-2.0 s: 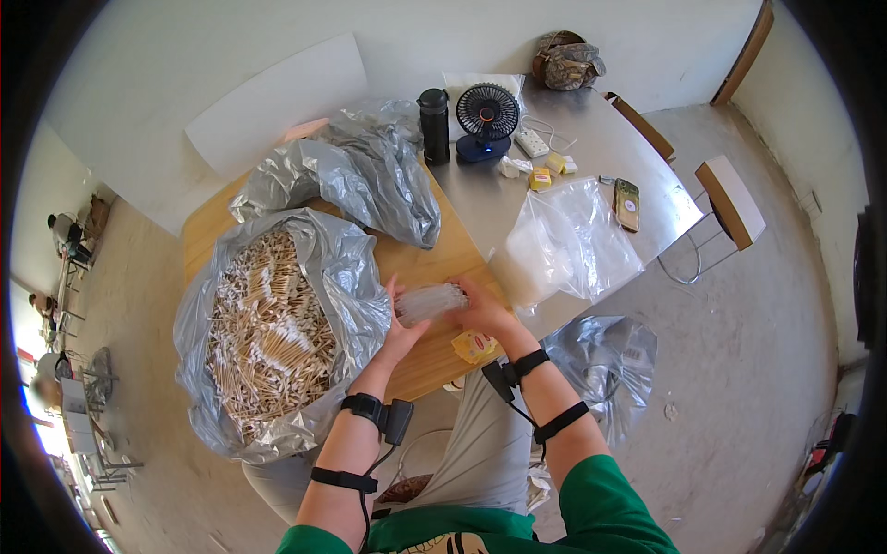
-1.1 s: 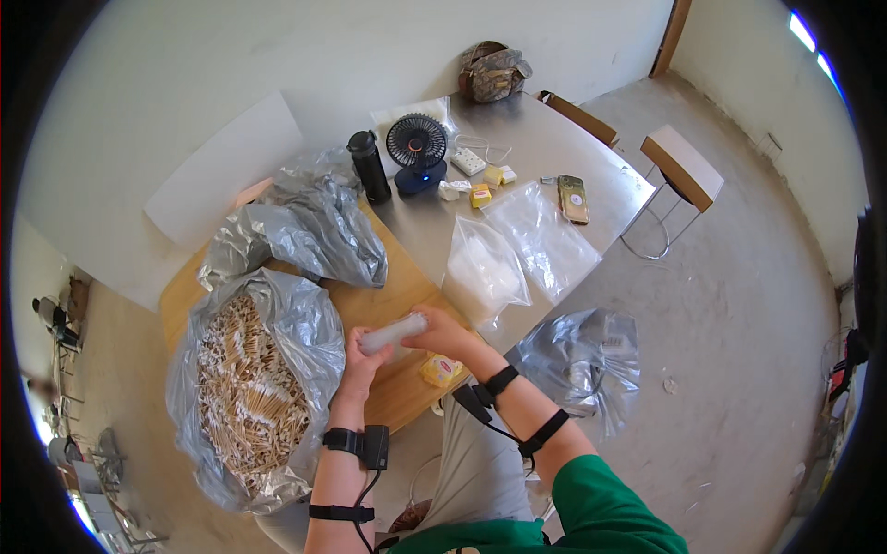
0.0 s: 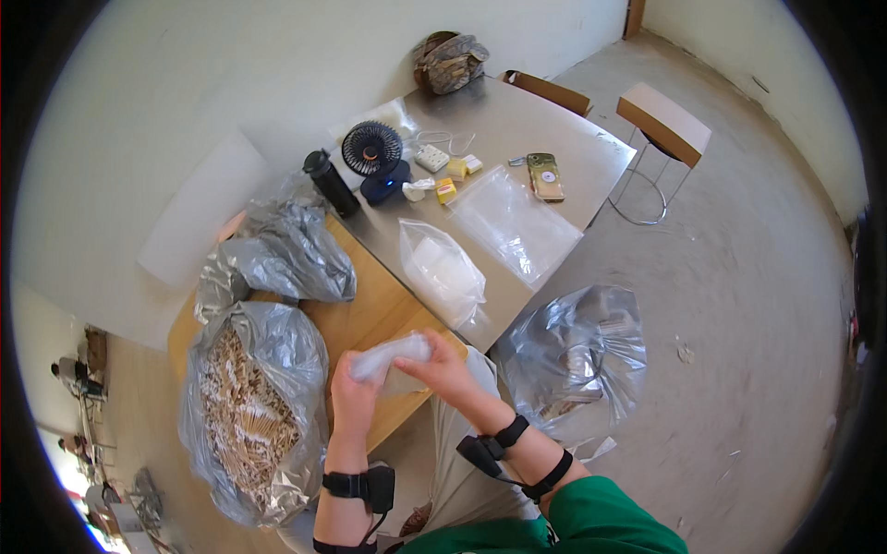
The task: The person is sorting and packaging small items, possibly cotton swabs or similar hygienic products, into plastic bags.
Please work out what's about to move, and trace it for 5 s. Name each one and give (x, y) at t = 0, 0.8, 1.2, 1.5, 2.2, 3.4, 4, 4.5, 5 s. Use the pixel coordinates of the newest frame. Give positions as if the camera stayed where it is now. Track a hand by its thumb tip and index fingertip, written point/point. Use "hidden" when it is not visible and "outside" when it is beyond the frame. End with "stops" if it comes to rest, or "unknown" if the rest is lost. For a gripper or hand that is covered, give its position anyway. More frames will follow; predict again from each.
stack of small clear plastic pouches: (389, 356) (477, 309) (458, 239) (462, 241) (454, 261) hidden hidden hidden hidden
clear bag of empty pouches: (442, 274) (446, 266) (469, 264) (471, 267) (463, 276) (467, 257) (490, 238) (466, 268) (460, 268)
stack of yellow paper labels: (405, 379) (405, 379) (405, 379) (405, 379) (405, 379) (405, 379) (405, 379) (405, 379) (419, 365)
left hand: (388, 367)/(372, 359) (426, 354)/(421, 347) (446, 299)/(447, 270) (438, 302)/(443, 283) (437, 318)/(440, 303) (446, 317)/(448, 307) (440, 304)/(443, 293) (408, 310)/(402, 288) (429, 378)/(398, 357)
right hand: (399, 359)/(406, 339) (461, 332)/(466, 299) (469, 242)/(457, 218) (470, 247)/(457, 228) (460, 262)/(454, 249) (461, 287)/(445, 267) (465, 283)/(453, 262) (460, 321)/(464, 315) (434, 363)/(433, 337)

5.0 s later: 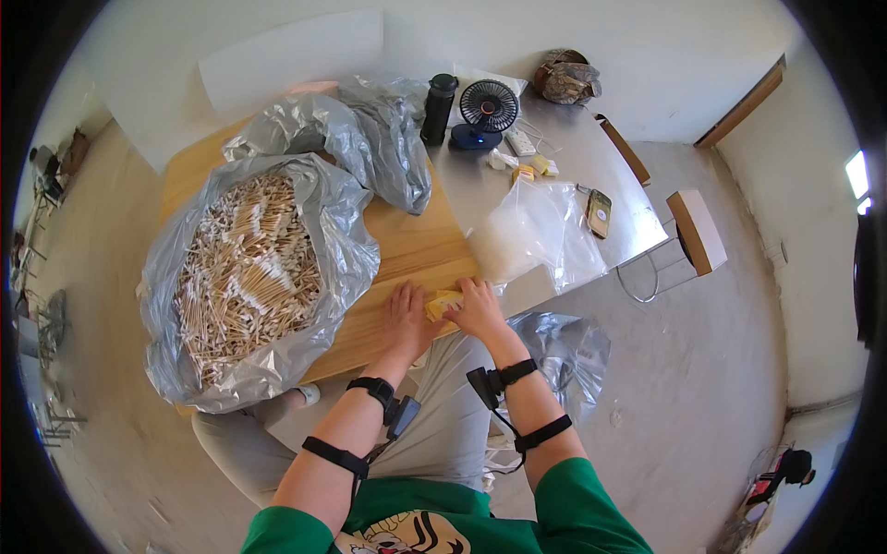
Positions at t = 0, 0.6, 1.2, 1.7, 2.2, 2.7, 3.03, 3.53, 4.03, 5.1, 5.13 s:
stack of yellow paper labels: (442, 303) (430, 306) (397, 282) (401, 276) (401, 277) (400, 278) (400, 278) (400, 280) hidden (436, 238) (436, 238)
left hand: (438, 320)/(419, 287) (447, 320)/(422, 286) (380, 305)/(373, 266) (392, 300)/(382, 260) (395, 299)/(392, 265) (401, 295)/(385, 261) (398, 288)/(384, 260) (385, 287)/(383, 286) (389, 298)/(386, 284) (381, 311)/(383, 279) (383, 311)/(384, 279)
right hand: (450, 309)/(460, 285) (451, 314)/(457, 291) (400, 290)/(407, 280) (401, 287)/(411, 269) (405, 287)/(407, 265) (404, 288)/(405, 265) (401, 285)/(403, 268) (401, 279)/(405, 269) (439, 231)/(441, 224) (522, 402)/(527, 399) (519, 401)/(525, 395)

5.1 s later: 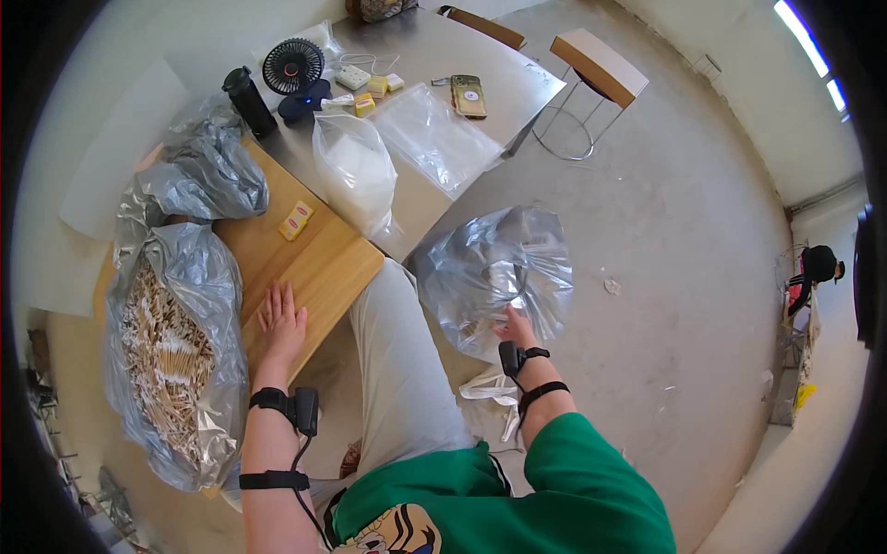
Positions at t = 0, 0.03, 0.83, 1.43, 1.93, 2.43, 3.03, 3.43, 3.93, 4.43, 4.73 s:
clear bag of cotton swab packets: (506, 284) (506, 284) (562, 260) (180, 321) (125, 394) (130, 392) (129, 387) (129, 387) (129, 384) stops
right hand: (501, 321)/(506, 314) (498, 320)/(502, 312) (585, 251)/(581, 267) (190, 298)/(190, 313) (148, 424)/(152, 420) (156, 429)/(150, 414) (154, 421)/(151, 404) (155, 422)/(158, 408) (153, 412)/(160, 405) (146, 412)/(154, 402) (136, 403)/(151, 395)

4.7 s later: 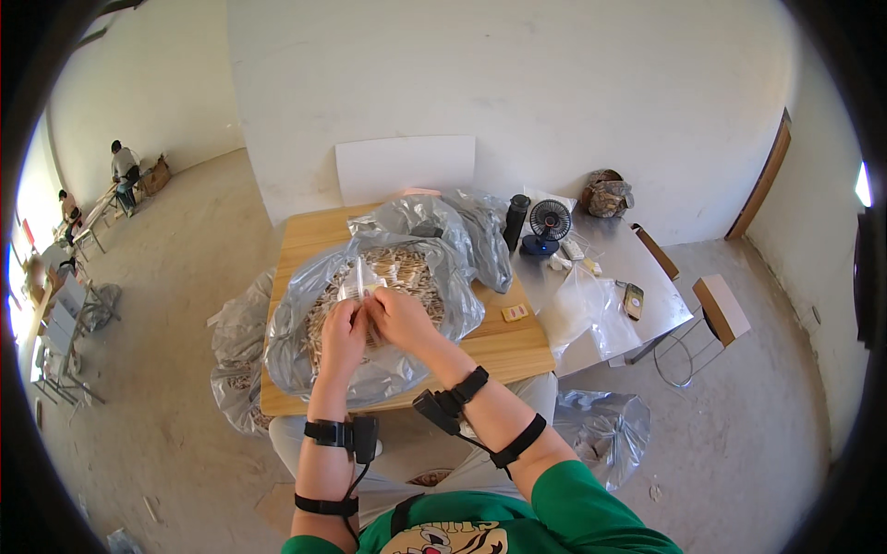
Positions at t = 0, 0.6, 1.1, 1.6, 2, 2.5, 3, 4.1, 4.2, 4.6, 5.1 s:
clear bag of cotton swab packets: (362, 284) (362, 307) (351, 303) (353, 256) (388, 262) (339, 243) (322, 250) (336, 251) (336, 249) (325, 248) (319, 243)
large gray bag of loose cotton swabs: (373, 316) (373, 316) (373, 316) (373, 316) (368, 324) (354, 305) (346, 304) (355, 318) stops
left hand: (364, 310)/(359, 312) (322, 303)/(321, 313) (304, 285)/(315, 285) (284, 257)/(297, 249) (317, 289)/(298, 272) (256, 254)/(251, 259) (254, 260)/(248, 265) (309, 209)/(309, 211) (308, 207)/(308, 208) (300, 197)/(301, 198) (290, 190)/(289, 191)
right hand: (368, 301)/(381, 310) (395, 278)/(402, 293) (387, 254)/(389, 270) (408, 263)/(385, 272) (427, 230)/(436, 225) (362, 207)/(376, 196) (334, 227)/(348, 200) (382, 250)/(387, 237) (381, 246)/(386, 233) (364, 246)/(371, 230) (344, 231)/(359, 215)

